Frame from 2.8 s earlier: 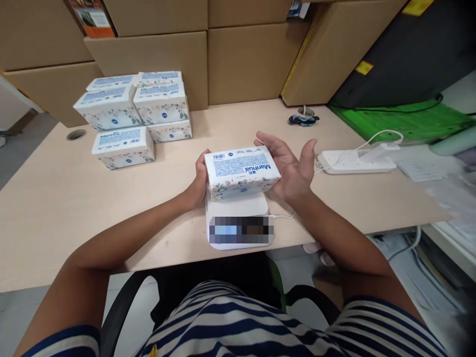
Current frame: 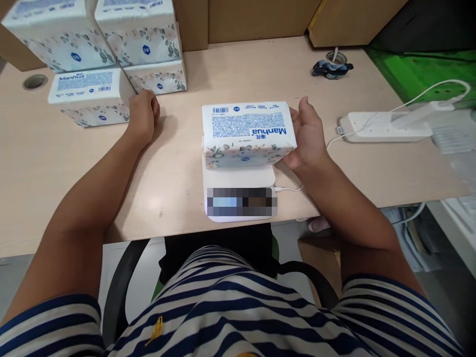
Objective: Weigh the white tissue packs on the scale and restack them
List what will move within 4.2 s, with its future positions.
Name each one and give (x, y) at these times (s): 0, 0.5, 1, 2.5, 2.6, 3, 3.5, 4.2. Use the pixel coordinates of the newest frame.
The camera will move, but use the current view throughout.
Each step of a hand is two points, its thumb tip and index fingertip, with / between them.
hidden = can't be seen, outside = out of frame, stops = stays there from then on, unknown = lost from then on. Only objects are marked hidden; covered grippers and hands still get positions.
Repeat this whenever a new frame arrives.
white Manhua tissue pack: (248, 135) (248, 135) (248, 135) (248, 135) (248, 135) (248, 135) (248, 135) (238, 120)
left hand: (152, 94)/(151, 107) (154, 94)/(154, 108) (152, 93)/(155, 107) (152, 90)/(160, 109) stops
right hand: (307, 81)/(282, 106) (304, 84)/(274, 108) (296, 84)/(274, 111) unknown

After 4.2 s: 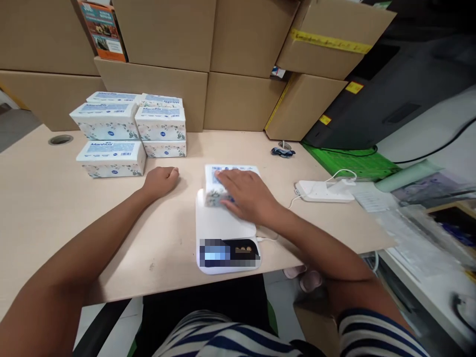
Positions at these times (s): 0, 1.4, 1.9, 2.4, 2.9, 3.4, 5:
white Manhua tissue pack: (229, 185) (246, 140) (245, 136) (246, 138) (245, 138) (245, 138) (233, 138)
white Manhua tissue pack: (112, 159) (112, 159) (112, 159) (112, 159) (112, 159) (112, 159) (92, 178)
right hand: (219, 205)/(212, 181) (230, 145)/(233, 138) (235, 142)/(233, 135) (232, 143)/(235, 132) (230, 144)/(234, 132) (228, 144)/(233, 131) (111, 198)/(101, 179)

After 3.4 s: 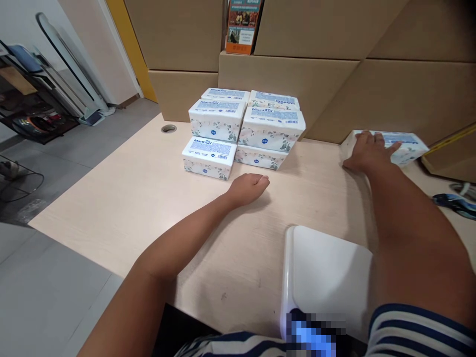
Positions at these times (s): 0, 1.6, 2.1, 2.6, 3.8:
white Manhua tissue pack: (209, 159) (193, 164) (209, 166) (341, 257) (360, 270)
right hand: (342, 152)/(359, 134) (199, 187)/(194, 165) (210, 180)/(213, 148) (349, 291)/(360, 238) (382, 313)/(384, 265)

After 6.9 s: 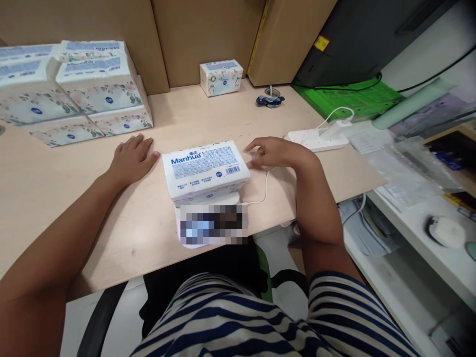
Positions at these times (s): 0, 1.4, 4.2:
right hand: (248, 166)/(246, 154) (228, 200)/(214, 150) (294, 117)/(288, 108)

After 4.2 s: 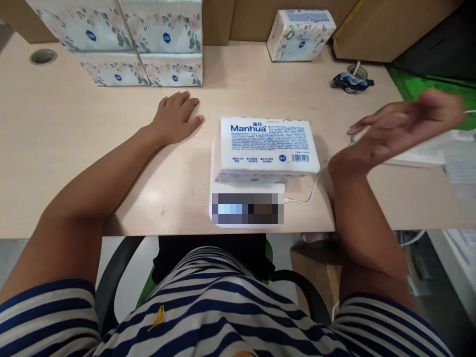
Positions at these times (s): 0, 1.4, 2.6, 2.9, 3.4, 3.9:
white Manhua tissue pack: (266, 150) (266, 150) (295, 20) (299, 1) (308, 1) (308, 1)
white Manhua tissue pack: (164, 25) (164, 25) (164, 25) (164, 25) (164, 25) (158, 33)
left hand: (203, 118)/(197, 102) (162, 63)/(172, 41) (203, 100)/(210, 98) (204, 102)/(208, 101) (204, 107)/(209, 103) (213, 115)/(217, 116)
right hand: (405, 98)/(398, 83) (354, 153)/(307, 126) unknown

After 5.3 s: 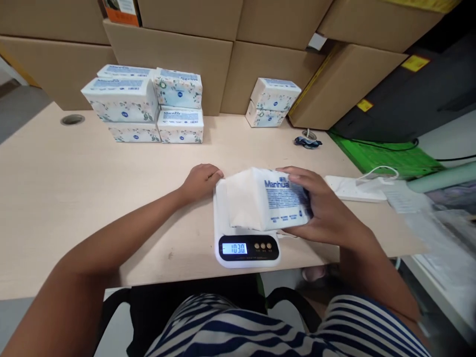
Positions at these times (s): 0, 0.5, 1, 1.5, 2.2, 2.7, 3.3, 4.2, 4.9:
white Manhua tissue pack: (269, 199) (247, 200) (258, 191) (258, 191) (258, 191) (258, 191) (258, 191) (258, 191) (243, 188)
left hand: (220, 171)/(221, 180) (218, 169)/(222, 179) (224, 174)/(224, 174) (229, 173)/(225, 172) (232, 175)/(224, 174) (228, 173)/(221, 174) (224, 176)/(224, 175) (217, 149)/(216, 162) (213, 154)/(212, 162)
right hand: (270, 218)/(269, 166) (255, 223)/(240, 184) (316, 180)/(321, 138) unknown

